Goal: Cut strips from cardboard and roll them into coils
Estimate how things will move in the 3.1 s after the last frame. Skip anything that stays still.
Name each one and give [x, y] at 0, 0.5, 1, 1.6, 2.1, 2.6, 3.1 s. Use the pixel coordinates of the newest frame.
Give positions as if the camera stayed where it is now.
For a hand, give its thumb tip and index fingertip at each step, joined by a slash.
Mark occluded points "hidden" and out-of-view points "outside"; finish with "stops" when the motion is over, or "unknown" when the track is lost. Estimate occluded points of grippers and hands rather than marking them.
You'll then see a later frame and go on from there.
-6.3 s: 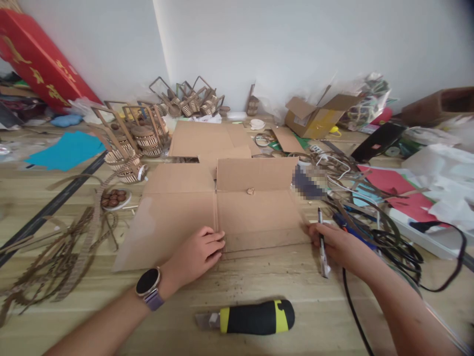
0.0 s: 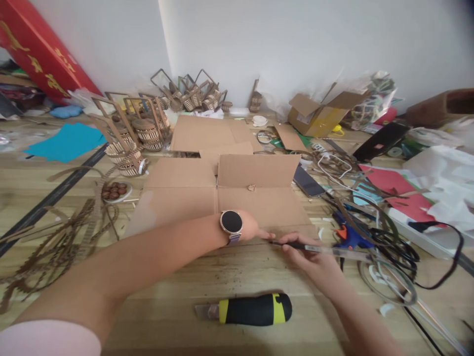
black and clear pen: [305, 247] [295, 251] [309, 247] [315, 249] [313, 251] stops
right hand: [282, 243]/[279, 244] [269, 246]/[265, 249] [280, 243]/[276, 246] [302, 236]/[296, 227] stops

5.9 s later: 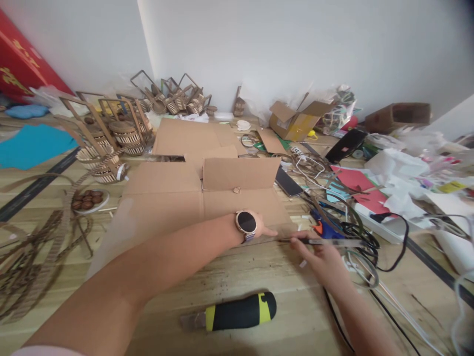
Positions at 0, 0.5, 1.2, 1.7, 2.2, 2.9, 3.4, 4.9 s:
black and clear pen: [318, 241] [300, 240] [300, 253] [298, 245] [234, 258] [224, 259] [290, 249] [298, 258]
clear plastic ruler: [257, 236] [257, 236] [250, 236] [239, 239] stops
left hand: [255, 245]/[272, 232] [266, 232]/[266, 225] [252, 237]/[262, 236] [197, 246]/[222, 237] stops
right hand: [294, 239]/[292, 240] [278, 239]/[275, 242] [288, 239]/[276, 235] [282, 234]/[274, 225] [212, 257]/[208, 258] [204, 258]/[199, 260] [265, 246]/[264, 249] [276, 239]/[269, 233]

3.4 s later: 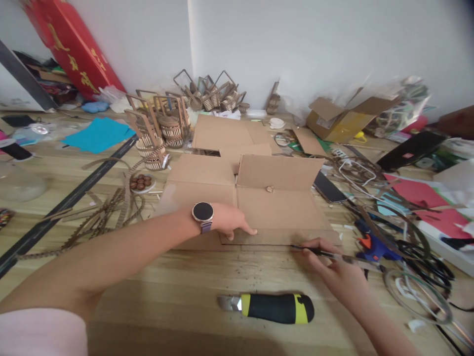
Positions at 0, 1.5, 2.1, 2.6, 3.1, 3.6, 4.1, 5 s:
flattened cardboard box: [236, 203] [236, 203] [237, 205] [249, 207] stops
black and clear pen: [335, 257] [344, 269] [309, 245] [304, 246] [242, 255] [279, 250] stops
clear plastic ruler: [275, 237] [273, 237] [269, 222] [272, 220] [227, 237] [224, 238] [222, 239] [219, 240]
left hand: [231, 238]/[255, 234] [231, 237]/[253, 233] [158, 224]/[159, 216] [169, 233]/[172, 221] [182, 240]/[186, 229] [168, 243]/[178, 236] [163, 245]/[174, 237] [163, 246]/[175, 239]
right hand: [304, 249]/[302, 252] [317, 245]/[307, 237] [289, 231]/[283, 232] [296, 230]/[289, 234] [235, 241]/[233, 244] [272, 240]/[264, 239] [270, 244]/[262, 243] [270, 243]/[263, 243]

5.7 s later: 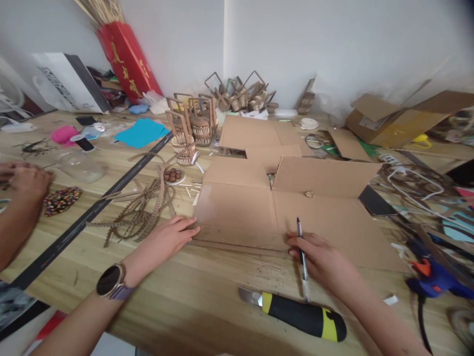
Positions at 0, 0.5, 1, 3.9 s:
black and clear pen: [303, 258] [303, 258] [303, 258] [253, 249]
left hand: [188, 236]/[200, 230] [190, 236]/[200, 230] [189, 235]/[200, 232] [201, 231]/[231, 235]
right hand: [296, 248]/[287, 248] [296, 248]/[287, 248] [296, 247]/[286, 247] [231, 245]/[228, 248]

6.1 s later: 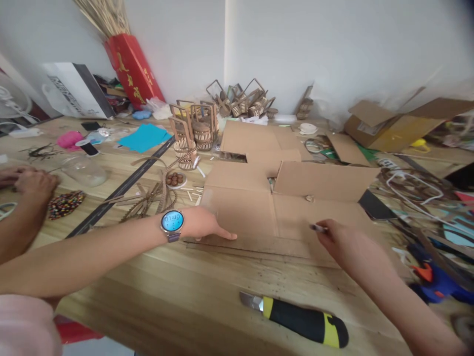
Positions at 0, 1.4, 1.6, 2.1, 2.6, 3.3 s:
flattened cardboard box: [274, 213] [274, 213] [274, 213] [270, 212] [255, 218] [257, 219]
black and clear pen: [318, 228] [289, 213] stops
clear plastic ruler: [238, 243] [243, 215] [243, 215] [243, 215] [243, 215] [224, 221]
black and yellow utility knife: [294, 318] [294, 318] [294, 318] [294, 318] [294, 318] [327, 320]
left hand: [203, 228]/[233, 234] [220, 243]/[223, 228] [206, 228]/[207, 218] [193, 216]/[191, 207] [176, 221]/[178, 215] [260, 229]/[264, 224]
right hand: [319, 232]/[316, 232] [323, 254]/[313, 244] [354, 244]/[349, 237] [373, 238]/[370, 236] unknown

